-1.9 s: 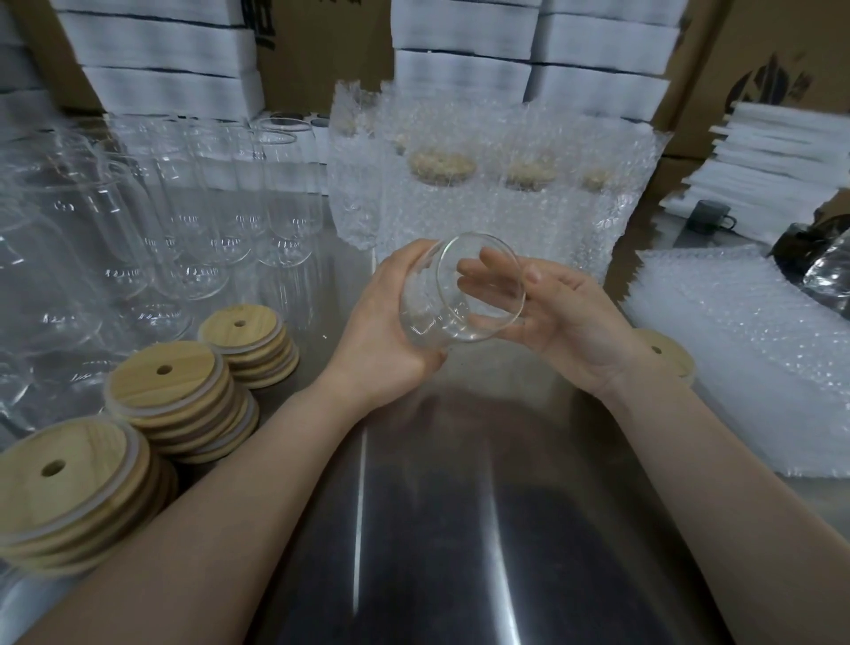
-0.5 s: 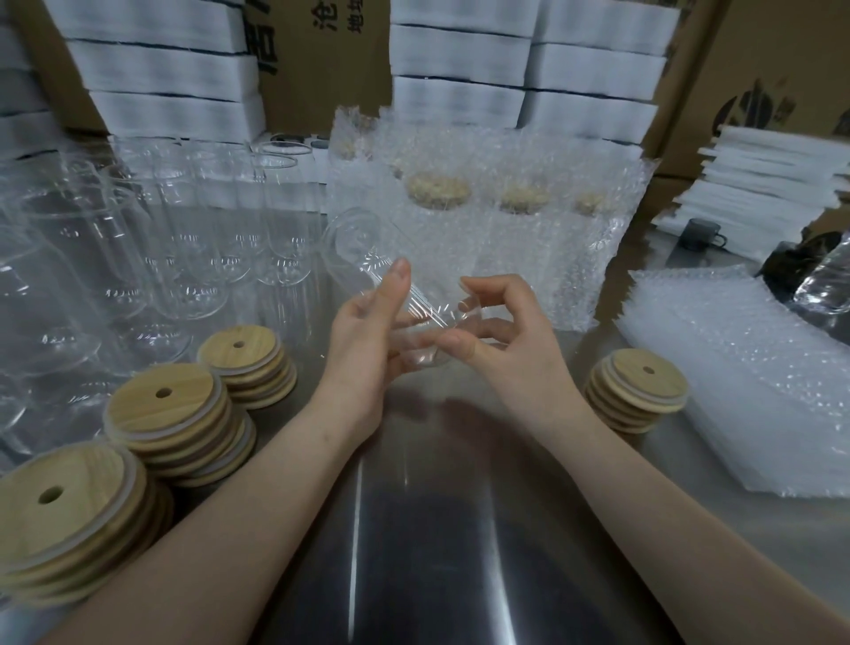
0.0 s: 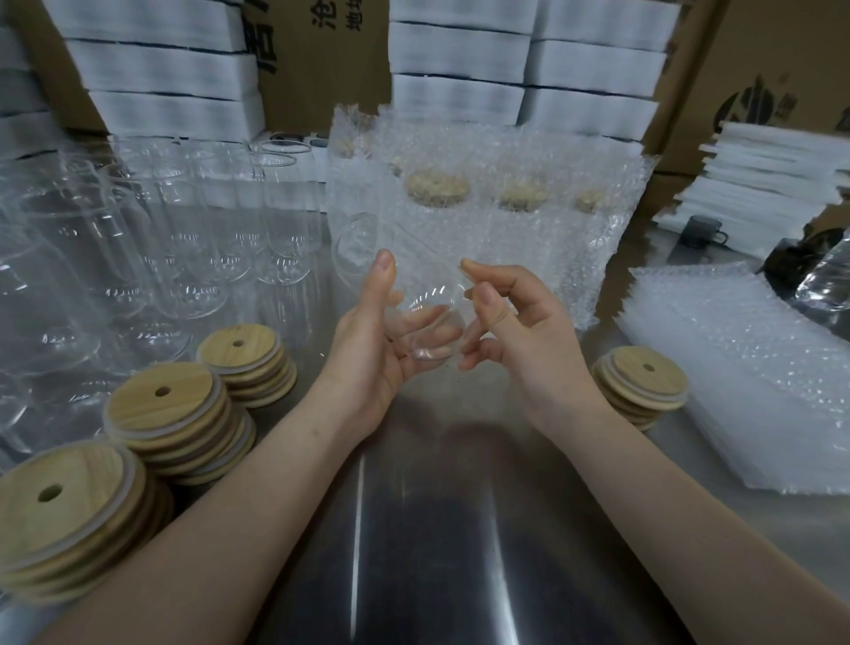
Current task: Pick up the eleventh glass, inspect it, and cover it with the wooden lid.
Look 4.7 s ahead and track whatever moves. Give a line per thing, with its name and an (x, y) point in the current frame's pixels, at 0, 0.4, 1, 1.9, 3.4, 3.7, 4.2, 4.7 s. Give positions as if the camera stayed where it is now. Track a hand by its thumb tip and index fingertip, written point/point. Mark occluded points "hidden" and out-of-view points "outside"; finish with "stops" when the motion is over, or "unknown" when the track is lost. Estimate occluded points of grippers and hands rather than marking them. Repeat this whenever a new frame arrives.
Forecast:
clear drinking glass: (400, 283) (404, 284) (409, 284) (431, 294) (441, 303) stops
round wooden lid: (648, 371) (648, 371) (648, 371) hidden (547, 292) (550, 286) (549, 278) (534, 275)
left hand: (390, 252)/(417, 295) (361, 246)/(424, 286) (393, 258)/(427, 291) (463, 336)/(398, 253) (472, 348)/(411, 257) stops
right hand: (475, 294)/(459, 270) (443, 332)/(451, 247) (458, 304)/(480, 275) (534, 331)/(565, 311) (590, 248)/(510, 290) (571, 236)/(516, 281) (513, 286)/(500, 285) (542, 254)/(518, 249)

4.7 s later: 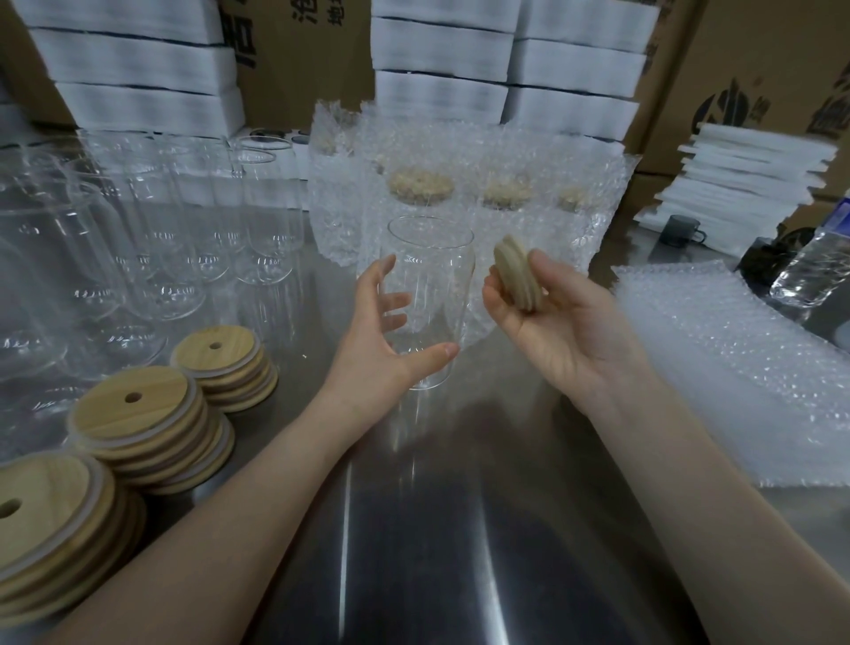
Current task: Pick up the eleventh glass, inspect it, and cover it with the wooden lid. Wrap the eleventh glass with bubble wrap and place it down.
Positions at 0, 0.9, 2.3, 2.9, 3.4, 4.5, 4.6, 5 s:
clear drinking glass: (428, 302) (455, 295) (463, 297) (462, 294) (435, 308) (351, 282) (332, 280) (331, 287)
round wooden lid: (517, 274) (551, 267) (516, 262) (476, 237) (443, 234) (352, 214) (333, 210) (328, 208)
bubble wrap bag: (744, 352) (744, 352) (744, 352) (744, 352) (744, 352) (609, 259) (569, 295) (536, 292)
left hand: (454, 345)/(392, 256) (468, 360)/(419, 250) (457, 356)/(431, 241) (491, 359)/(417, 256) (474, 349)/(399, 265) (395, 307)/(305, 249) (381, 304)/(287, 249) (399, 273)/(360, 212)
right hand: (526, 253)/(501, 248) (566, 220)/(538, 230) (485, 275)/(496, 216) (424, 332)/(468, 252) (614, 254)/(603, 232) (627, 217)/(615, 224) (589, 223)/(583, 228) (554, 244)/(554, 254)

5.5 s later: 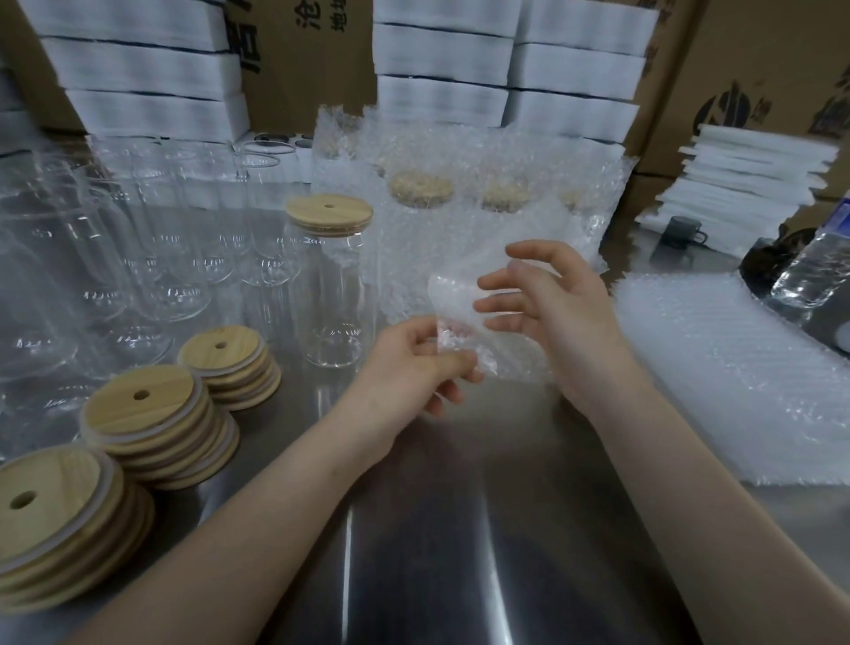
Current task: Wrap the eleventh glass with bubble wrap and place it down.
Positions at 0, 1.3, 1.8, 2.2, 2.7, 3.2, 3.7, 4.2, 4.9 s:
clear drinking glass: (333, 289) (333, 289) (333, 289) (333, 289) (365, 217) (476, 256) (489, 250) (485, 251) (435, 272)
round wooden lid: (329, 211) (329, 211) (329, 211) (329, 211) (440, 133) (559, 160) (569, 167) (557, 168) (465, 206)
bubble wrap bag: (502, 309) (477, 361) (472, 340) (459, 363) (448, 353) (473, 353) (460, 346) (456, 344) (414, 339)
left hand: (470, 356)/(473, 341) (436, 362)/(447, 327) (409, 376)/(442, 351) (427, 358)/(439, 339) (426, 324)/(439, 336) (402, 310)/(415, 322) (403, 274)/(412, 317) (487, 342)/(409, 241) (475, 308)/(366, 200)
right hand: (510, 265)/(505, 256) (477, 347)/(448, 292) (523, 290)/(485, 282) (285, 255)/(344, 155) (367, 187)/(434, 117) (506, 205)/(546, 154) (507, 206)/(565, 151) (491, 200)/(552, 153) (415, 263)/(461, 188)

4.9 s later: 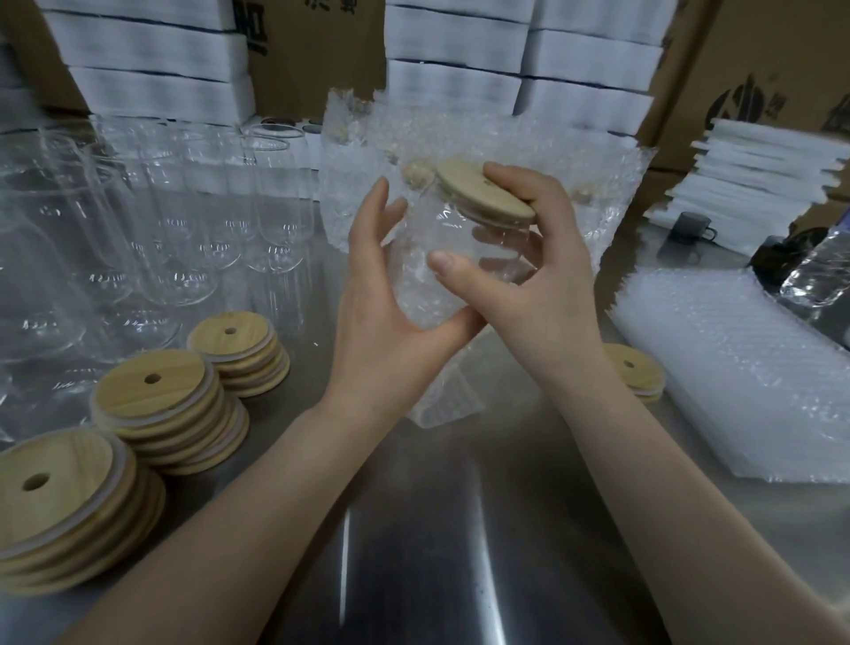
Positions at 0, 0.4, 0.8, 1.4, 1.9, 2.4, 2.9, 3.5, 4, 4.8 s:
clear drinking glass: (456, 259) (502, 237) (471, 251) (448, 283) (438, 299) (420, 299) (421, 306) (427, 305) (429, 304) (418, 297)
round wooden lid: (485, 193) (585, 149) (504, 175) (458, 211) (457, 222) (429, 220) (431, 229) (435, 228) (439, 224) (421, 216)
bubble wrap bag: (442, 326) (465, 297) (452, 284) (440, 319) (435, 316) (420, 299) (422, 295) (428, 289) (430, 295) (418, 289)
left hand: (493, 297)/(383, 185) (501, 339)/(410, 235) (505, 307)/(423, 236) (493, 299)/(409, 226) (469, 322)/(442, 245) (413, 261)/(402, 227) (366, 202)/(370, 195) (420, 230)/(398, 183) (377, 232)/(393, 204) (399, 251)/(357, 214)
right hand: (434, 250)/(482, 174) (515, 187)/(590, 134) (447, 231)/(508, 159) (418, 263)/(456, 196) (540, 209)/(504, 189) (481, 249)/(474, 212) (503, 211)/(501, 209) (509, 215)/(505, 188) (502, 245)/(499, 231) (435, 247)/(459, 211)

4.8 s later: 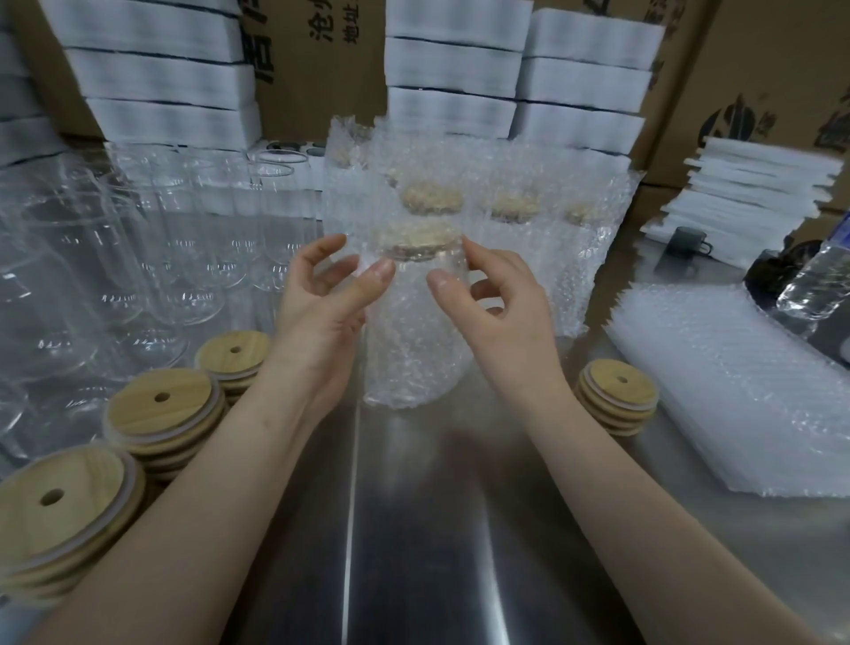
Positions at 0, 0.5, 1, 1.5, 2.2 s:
clear drinking glass: (416, 317) (377, 305) (338, 239) (348, 219) (349, 213)
round wooden lid: (418, 239) (364, 230) (330, 188) (344, 174) (345, 171)
bubble wrap bag: (416, 309) (377, 305) (342, 229) (350, 205) (351, 200)
left hand: (397, 273)/(358, 238) (409, 263)/(340, 229) (371, 194)/(299, 180) (374, 181)/(310, 165) (372, 177)/(311, 170)
right hand: (431, 269)/(454, 234) (413, 261)/(406, 239) (427, 325)/(405, 310) (416, 338)/(391, 329) (413, 341)/(389, 333)

